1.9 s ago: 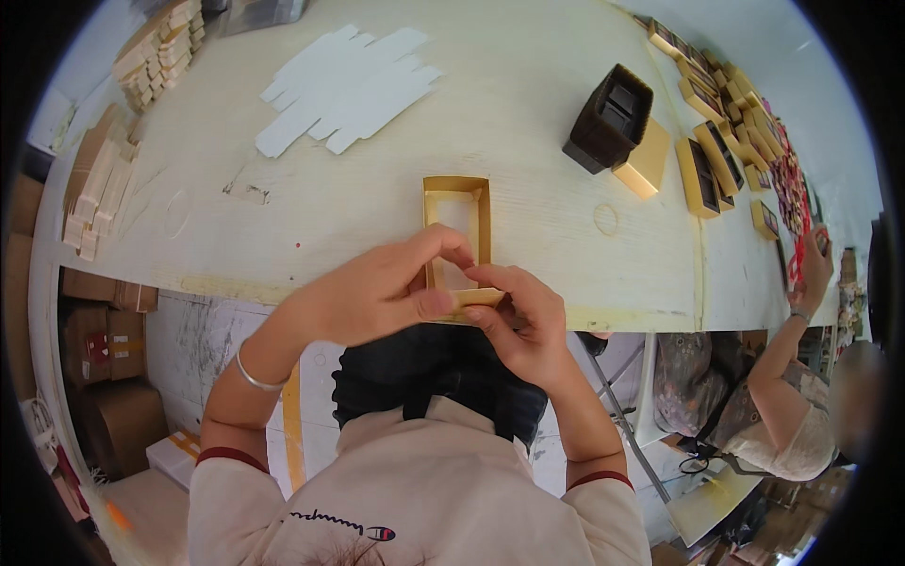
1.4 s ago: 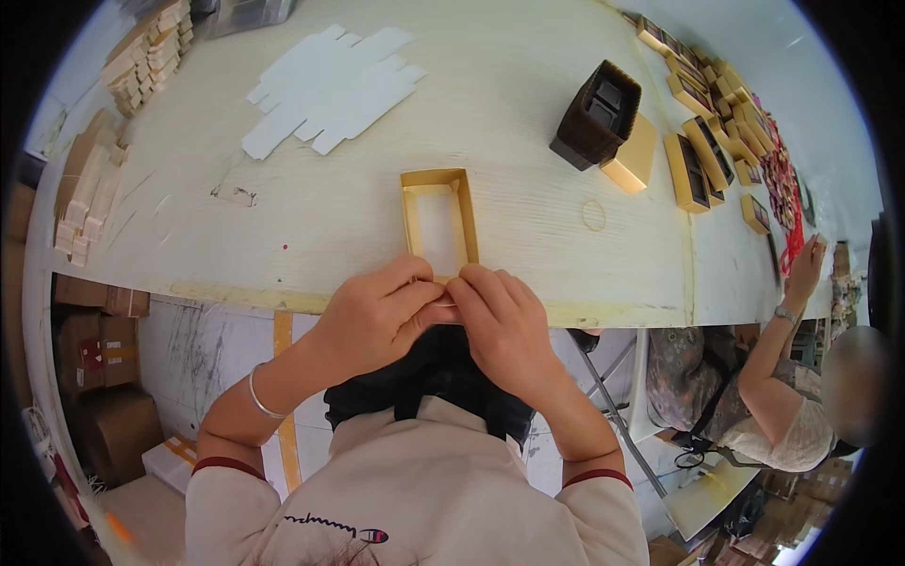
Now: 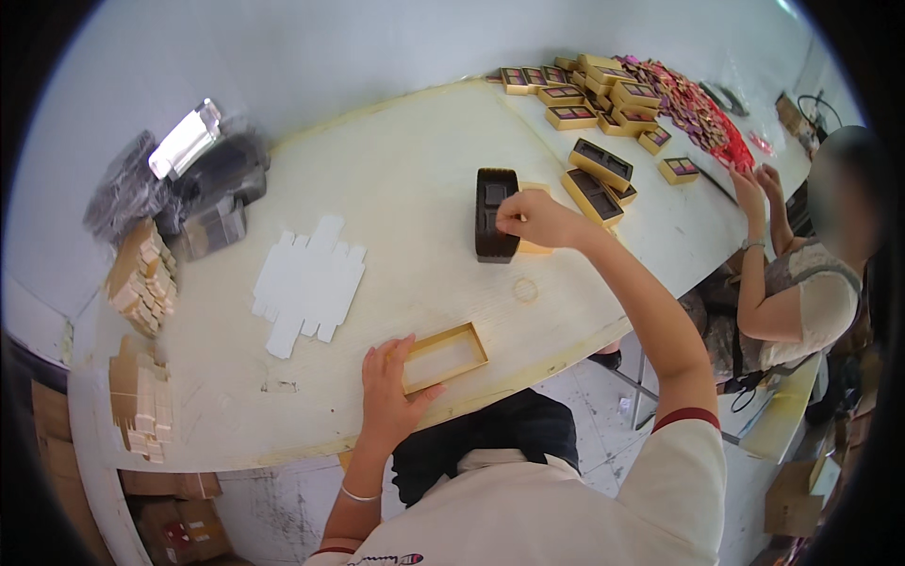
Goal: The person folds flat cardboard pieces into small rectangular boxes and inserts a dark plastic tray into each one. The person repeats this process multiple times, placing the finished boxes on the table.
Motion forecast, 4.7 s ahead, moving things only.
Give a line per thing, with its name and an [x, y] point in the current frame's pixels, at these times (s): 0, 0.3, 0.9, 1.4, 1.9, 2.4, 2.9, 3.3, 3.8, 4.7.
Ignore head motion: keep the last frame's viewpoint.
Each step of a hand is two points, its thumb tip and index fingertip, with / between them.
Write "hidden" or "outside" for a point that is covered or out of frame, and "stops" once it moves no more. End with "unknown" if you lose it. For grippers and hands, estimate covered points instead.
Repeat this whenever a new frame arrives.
gold cardboard box: [441, 358] [442, 352] [475, 358] [461, 361] [446, 352] [517, 289] [601, 182] stops
dark plastic tray: [496, 202] [519, 150] [480, 342] [456, 358] [442, 349] [511, 287] [598, 179] stops
gold and white cardboard box: [308, 286] [308, 286] [308, 286] [308, 286] [308, 286] [308, 286] [310, 281] [422, 365] [429, 373] [429, 397]
left hand: [440, 387]/[411, 338] [444, 381]/[412, 333] [462, 390]/[425, 332] [444, 396]/[438, 335] [458, 391]/[448, 324] [376, 340]/[342, 288] [321, 326]/[319, 319] [415, 427]/[412, 421] [440, 433]/[433, 416] [398, 385]/[404, 368]
right hand: [506, 224]/[506, 223] [520, 169]/[520, 162] [529, 308]/[517, 318] [488, 376]/[474, 356] [482, 386]/[464, 366] [546, 323]/[534, 294] [557, 283]/[546, 248] [470, 407]/[460, 398] [477, 424]/[463, 405] [487, 425]/[467, 416]

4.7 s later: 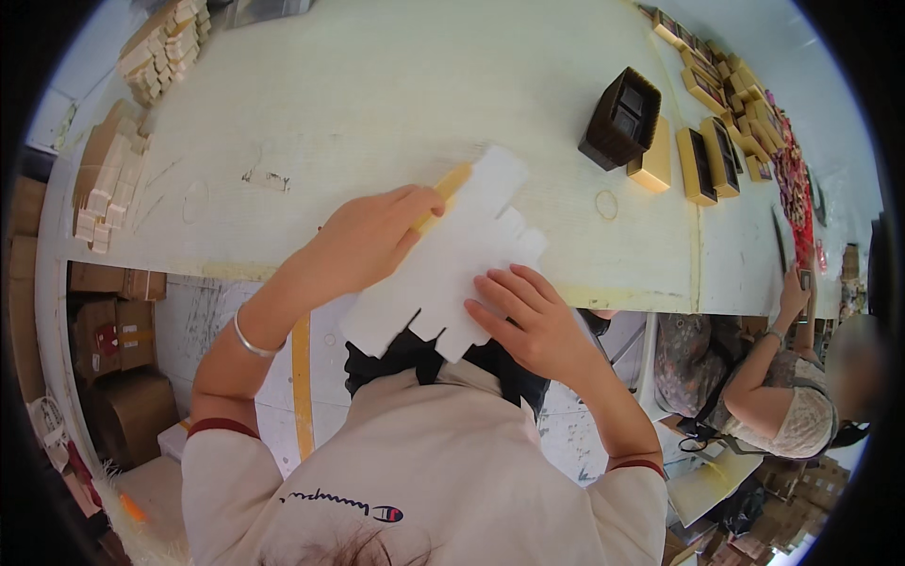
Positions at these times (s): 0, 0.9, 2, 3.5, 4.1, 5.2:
gold and white cardboard box: [445, 262] [461, 251] [466, 239] [469, 216] [483, 218] [454, 214]
left hand: [414, 230]/[431, 213] [444, 233]/[469, 215] [415, 297]/[435, 278] [466, 292]/[459, 284] [449, 296]/[448, 288] [459, 289]/[460, 264]
right hand: [490, 326]/[477, 304] [443, 279]/[452, 264] [487, 313]/[483, 298] [476, 299]/[475, 278] [467, 306]/[472, 289] [472, 282]/[480, 273]

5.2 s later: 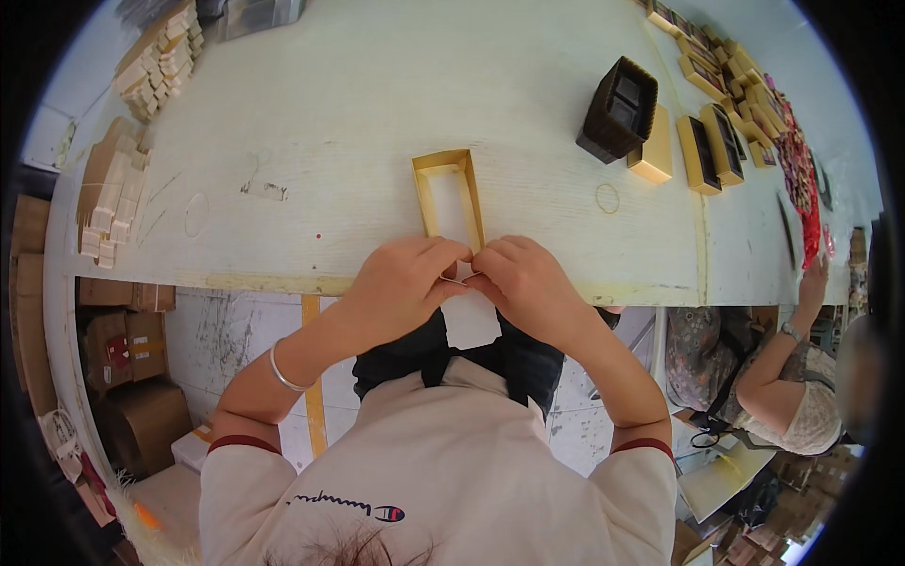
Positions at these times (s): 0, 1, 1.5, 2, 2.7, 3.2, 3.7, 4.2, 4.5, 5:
gold and white cardboard box: [452, 215] [453, 207] [454, 204] [452, 207] [471, 225] [477, 225] [481, 229] [486, 234] [469, 235] [456, 215]
dark plastic tray: [628, 103] [628, 103] [628, 103] [628, 103] [624, 104] [659, 61] [521, 230] [503, 227] [473, 226] [457, 209]
left hand: [461, 291]/[460, 266] [442, 235]/[461, 231] [449, 257]/[453, 242] [433, 286]/[449, 259] [446, 271]/[450, 193] [449, 266]/[459, 185] [473, 274]/[491, 182] [444, 267]/[460, 181] [434, 251]/[462, 182] [458, 271]/[477, 180]
right hand: [474, 283]/[481, 274] [480, 262]/[473, 247] [480, 269]/[473, 248] [474, 271]/[468, 264] [625, 138]/[627, 131] [665, 112]/[666, 101] [617, 227]/[584, 209] [538, 267]/[533, 218] [519, 276]/[499, 233] [494, 266]/[484, 229]

